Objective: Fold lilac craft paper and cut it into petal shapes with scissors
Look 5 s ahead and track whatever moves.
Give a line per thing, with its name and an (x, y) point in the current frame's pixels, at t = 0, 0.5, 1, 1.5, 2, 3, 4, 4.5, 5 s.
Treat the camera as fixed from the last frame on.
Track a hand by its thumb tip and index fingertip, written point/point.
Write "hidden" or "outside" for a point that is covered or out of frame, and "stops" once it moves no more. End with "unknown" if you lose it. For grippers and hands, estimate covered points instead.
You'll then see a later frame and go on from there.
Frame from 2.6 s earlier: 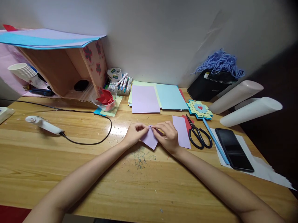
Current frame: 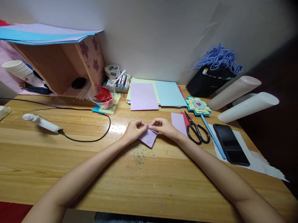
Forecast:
folded lilac paper: (149, 137) (148, 136) (146, 134) (147, 124) (148, 117) (149, 119) (149, 117) (150, 116) (146, 116)
left hand: (149, 125)/(146, 129) (149, 124)/(145, 128) (147, 122)/(144, 126) (143, 119)/(141, 116) (144, 118)/(146, 127) (150, 124)/(149, 131) (150, 126)/(149, 130) (150, 124)/(147, 129) (150, 125)/(148, 128)
right hand: (150, 129)/(151, 127) (150, 131)/(152, 129) (150, 129)/(152, 131) (153, 121)/(153, 120) (158, 123)/(153, 122) (151, 128)/(150, 129) (150, 126)/(153, 125) (152, 122)/(156, 122) (153, 121)/(156, 118)

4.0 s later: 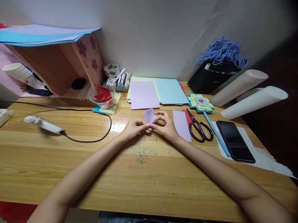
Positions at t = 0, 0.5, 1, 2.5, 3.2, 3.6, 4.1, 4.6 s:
right hand: (151, 124)/(154, 124) (153, 121)/(157, 121) (154, 120)/(157, 116) (153, 122)/(152, 119) (154, 122)/(152, 120) (152, 123)/(152, 120) (153, 122)/(151, 120) (155, 119)/(152, 115)

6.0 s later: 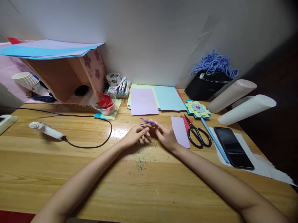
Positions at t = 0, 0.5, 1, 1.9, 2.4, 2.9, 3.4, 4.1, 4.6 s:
folded lilac paper: (148, 123) (145, 127) (146, 131) (146, 131) (146, 130) (147, 131) (150, 124) (149, 122) (152, 123)
left hand: (149, 127)/(149, 135) (147, 129)/(148, 137) (147, 136)/(145, 142) (146, 133)/(144, 139) (146, 133)/(143, 140) (146, 135)/(146, 141) (144, 128)/(142, 134) (135, 122)/(140, 118) (141, 128)/(141, 124)
right hand: (157, 129)/(150, 122) (152, 135)/(146, 127) (152, 136)/(149, 131) (151, 133)/(151, 129) (152, 137)/(149, 127) (152, 136)/(150, 127) (159, 121)/(158, 122) (162, 119)/(160, 117) (156, 123)/(155, 119)

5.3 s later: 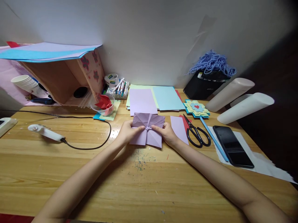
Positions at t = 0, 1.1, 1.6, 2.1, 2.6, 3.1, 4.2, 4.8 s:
folded lilac paper: (148, 129) (148, 131) (148, 130) (147, 130) (147, 129) (148, 131) (167, 131) (160, 129)
left hand: (146, 128)/(144, 127) (149, 130)/(144, 126) (148, 130)/(145, 125) (148, 129)/(146, 125) (148, 131)/(144, 125) (149, 131)/(147, 126) (171, 136)/(168, 126) (157, 129)/(158, 122)
right hand: (152, 127)/(151, 126) (151, 128)/(151, 125) (149, 131)/(148, 123) (150, 130)/(149, 124) (150, 131)/(149, 122) (151, 131)/(148, 126) (174, 138)/(166, 131) (174, 130)/(169, 132)

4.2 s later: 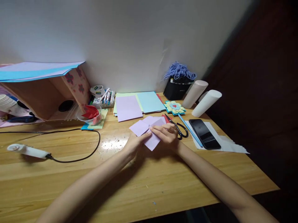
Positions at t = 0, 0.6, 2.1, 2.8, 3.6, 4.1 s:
folded lilac paper: (149, 130) (145, 129) (140, 116) stops
black scissors: (177, 126) (177, 126) (165, 132) (160, 135) stops
left hand: (151, 132)/(150, 125) (141, 129)/(142, 124) (139, 117)/(140, 115) stops
right hand: (156, 135)/(148, 130) (156, 128)/(153, 131) (174, 121)/(161, 138) (167, 125)/(158, 143) (164, 127)/(157, 142) (164, 127)/(157, 141)

